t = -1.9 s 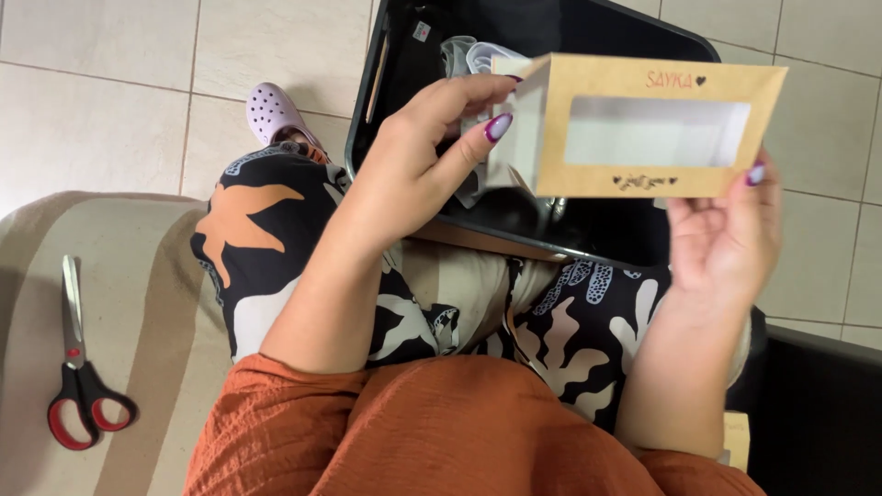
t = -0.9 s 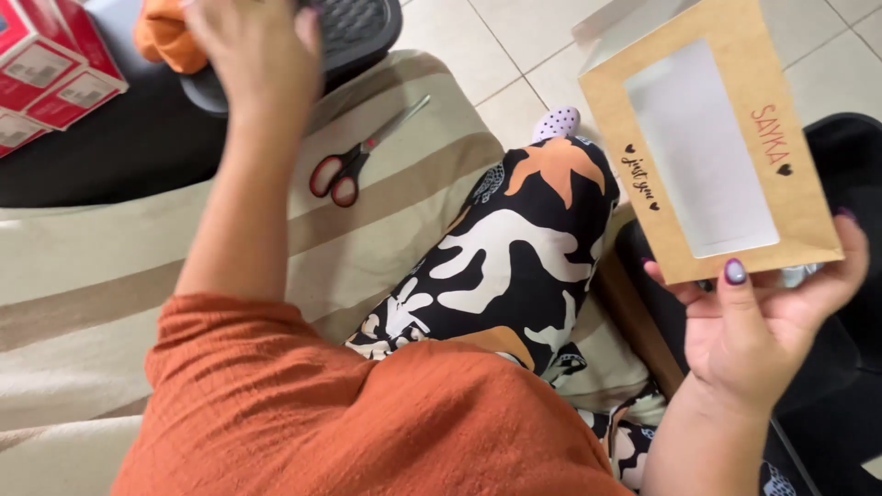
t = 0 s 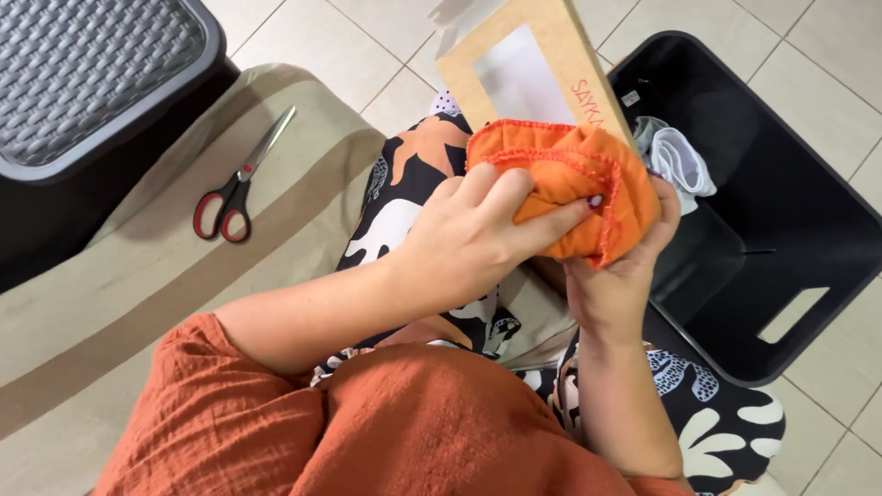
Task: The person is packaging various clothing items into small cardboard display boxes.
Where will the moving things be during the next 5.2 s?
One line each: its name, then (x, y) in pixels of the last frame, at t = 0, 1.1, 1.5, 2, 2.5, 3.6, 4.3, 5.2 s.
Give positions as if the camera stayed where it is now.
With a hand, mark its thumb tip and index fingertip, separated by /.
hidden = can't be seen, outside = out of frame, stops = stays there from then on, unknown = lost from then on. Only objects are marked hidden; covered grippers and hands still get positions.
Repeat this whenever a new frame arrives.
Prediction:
kraft cardboard window box: (535, 90) (571, 121) (634, 273) (611, 319) (591, 297) (623, 263) (658, 265) (641, 260)
orange cloth: (565, 186) outside hidden hidden hidden hidden hidden hidden
white underwear: (681, 165) (681, 165) (681, 165) (681, 165) (726, 184) (679, 229) stops
left hand: (531, 217)/(585, 204) outside (629, 268)/(689, 195) (597, 297)/(643, 271) (582, 270)/(625, 238) (681, 263)/(703, 205) (716, 260)/(748, 230) (730, 271)/(748, 248)
right hand: (570, 255)/(650, 184) (585, 234)/(685, 173) (661, 325)/(691, 270) (709, 241)/(699, 215) (776, 149)/(783, 175) (698, 286)/(712, 261) (702, 317)/(731, 282) (676, 337)/(722, 305)

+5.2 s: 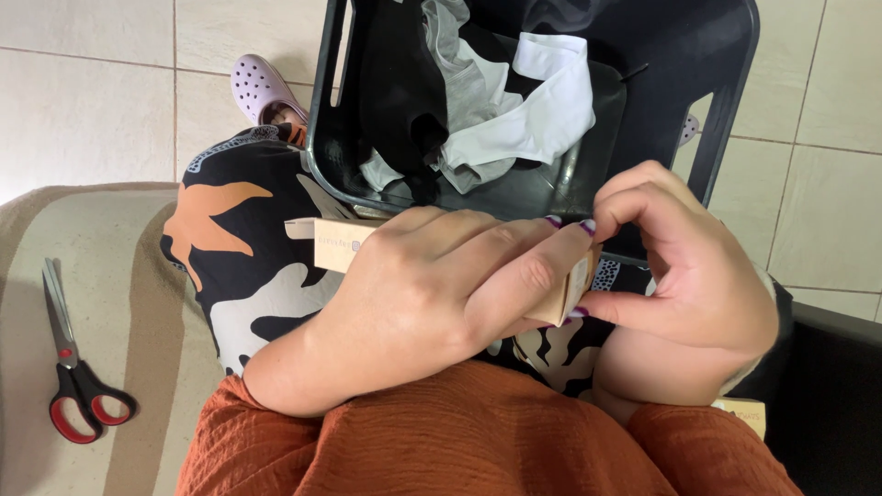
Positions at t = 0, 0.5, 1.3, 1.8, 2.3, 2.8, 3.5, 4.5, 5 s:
kraft cardboard window box: (482, 269) (501, 265) (538, 240) (555, 179) (572, 118) (635, 162) (704, 472) (742, 476) (742, 476)
kraft cardboard window box: hidden hidden hidden hidden hidden hidden outside outside (869, 489)
left hand: (568, 275)/(574, 230) (566, 291)/(563, 205) (535, 248)/(494, 176) (498, 163)/(446, 51) (506, 148)/(507, 128) (542, 246)/(555, 204) (549, 201)/(565, 165) (535, 182)/(550, 147) (537, 184)/(556, 156)
right hand: (575, 300)/(603, 242) (578, 283)/(597, 224) (586, 245)/(618, 225) (608, 189)/(626, 137) (584, 211)/(635, 119) (704, 289)/(737, 261) outside outside unknown

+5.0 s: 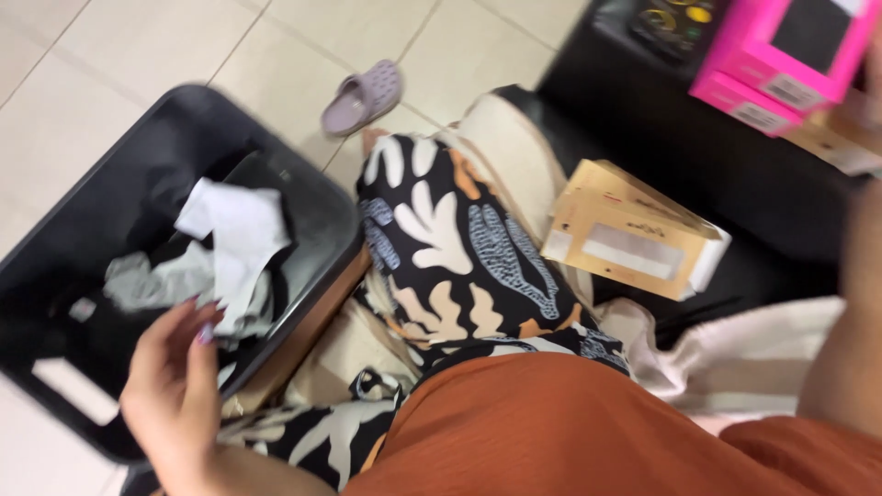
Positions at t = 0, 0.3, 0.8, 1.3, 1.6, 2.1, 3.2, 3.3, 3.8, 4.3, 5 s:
kraft cardboard window box: (634, 150) (472, 190) (173, 264) (212, 248) (226, 216) (247, 207) (225, 217) (233, 213) (239, 213) (236, 137) (227, 115)
grey underwear: hidden hidden (63, 357) (136, 319) (144, 305) (163, 312) (127, 317) (144, 318) (148, 325) (79, 430) (28, 455)
white underwear: hidden hidden (91, 317) (153, 295) (157, 281) (169, 286) (142, 293) (155, 293) (160, 295) (159, 193) (126, 176)
black underwear: hidden hidden (146, 253) (191, 263) (190, 244) (193, 246) (177, 252) (183, 249) (186, 252) (210, 177) (188, 170)
left hand: (201, 332)/(191, 306) (254, 342)/(252, 311) outside/(26, 372) (57, 384)/(24, 363) (95, 358)/(55, 340) (127, 360)/(60, 339) (92, 376)/(74, 365) (99, 371)/(73, 362) (92, 372)/(95, 347) (26, 447)/(13, 429) outside

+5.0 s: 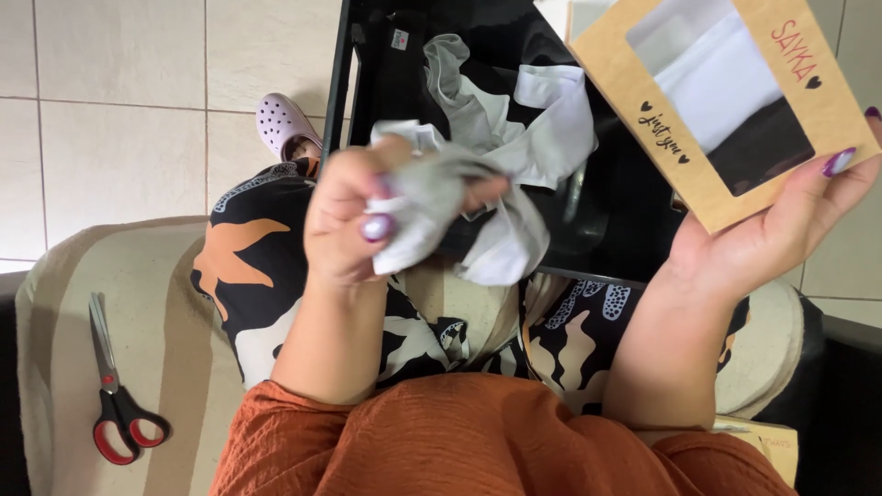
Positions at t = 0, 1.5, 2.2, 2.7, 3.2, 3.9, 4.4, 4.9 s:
kraft cardboard window box: (724, 90) (617, 129) (694, 113) (741, 80) (746, 86) (688, 111) (636, 122) (666, 117)
grey underwear: (448, 207) (399, 113) stops
white underwear: (717, 83) (571, 148) (509, 142) (497, 194) (472, 152) (507, 200) stops
black underwear: (761, 147) (674, 119) (782, 106) (830, 93) (835, 94) (766, 111) (664, 133) (642, 129)
left hand: (392, 220)/(401, 192) (472, 135)/(499, 136) (482, 153)/(477, 145) (449, 183)/(479, 177) (418, 162)/(422, 123) (477, 154)/(483, 103) (474, 129)/(469, 86) (473, 134)/(479, 93)
right hand: (836, 162)/(863, 116) (713, 193)/(787, 128) (807, 179)/outside (834, 170)/outside (827, 181)/outside (786, 180)/outside (709, 209)/(782, 173) (706, 199)/(775, 177)

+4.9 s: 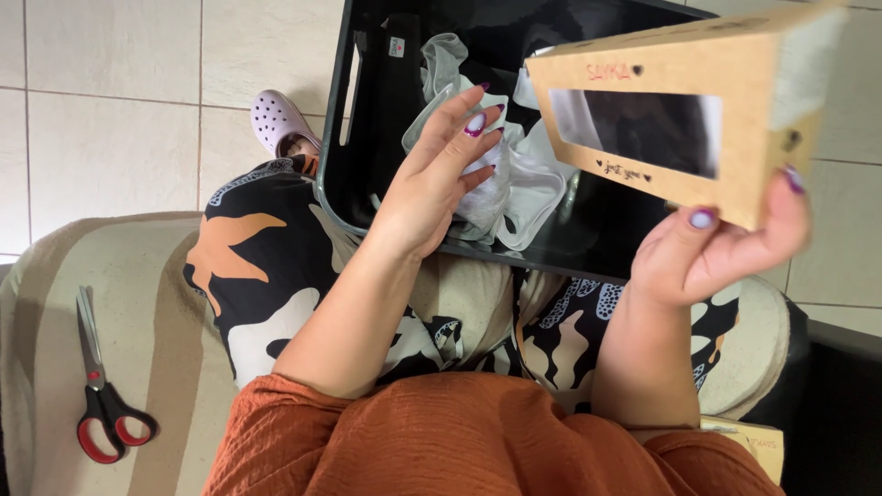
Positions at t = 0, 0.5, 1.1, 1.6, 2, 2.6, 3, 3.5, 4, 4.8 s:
kraft cardboard window box: (664, 117) (672, 125) (715, 111) (746, 84) (749, 87) (735, 88) (754, 107) (781, 88) (743, 85) (758, 111)
black underwear: (641, 128) (566, 128) (550, 136) (517, 160) (529, 137) (444, 141) (468, 129) (522, 168) (554, 158) (549, 206)
left hand: (475, 131)/(481, 92) (477, 133)/(491, 103) (505, 169)/(501, 129) (472, 136)/(468, 90) (497, 174)/(505, 101) (420, 169)/(399, 151) (454, 125)/(445, 112) (476, 139)/(479, 130) (514, 178)/(532, 133) (383, 324)/(421, 338)
right hand: (701, 197)/(768, 176) (737, 215)/(828, 198) (816, 216)/outside (832, 181)/outside (828, 180)/(876, 178) (823, 177)/(875, 173) (756, 205)/(881, 244) (767, 182)/(877, 191) (715, 174)/(655, 121) (725, 217)/(632, 172)

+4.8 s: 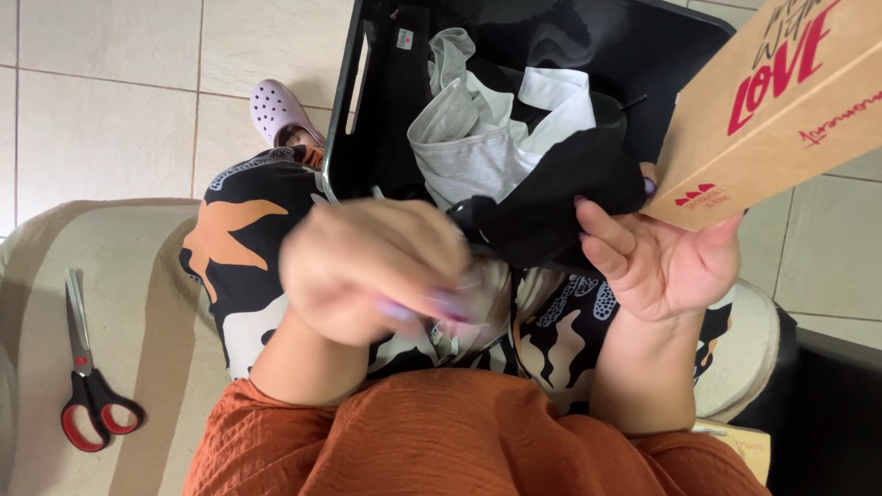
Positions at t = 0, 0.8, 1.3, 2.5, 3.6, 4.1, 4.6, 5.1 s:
kraft cardboard window box: (772, 110) (802, 129) (799, 130) (480, 133) (241, 194) (289, 192) (386, 85) (610, 40)
orange cloth: hidden hidden hidden outside (276, 382) outside outside hidden
black underwear: (558, 200) (621, 176) (600, 189) hidden (471, 175) (471, 175) hidden hidden
left hand: (408, 301)/(445, 316) (553, 371)/(611, 210) (548, 262)/(522, 89) (250, 292)/(250, 275) (296, 374)/(296, 335) outside outside (544, 115)/(549, 57)
right hand: (734, 215)/(643, 168) (769, 231)/(704, 168) (776, 226)/(708, 175) (526, 232)/(550, 153) (381, 314)/(378, 229) (402, 307)/(394, 230) (453, 252)/(439, 191) (680, 197)/(747, 166)

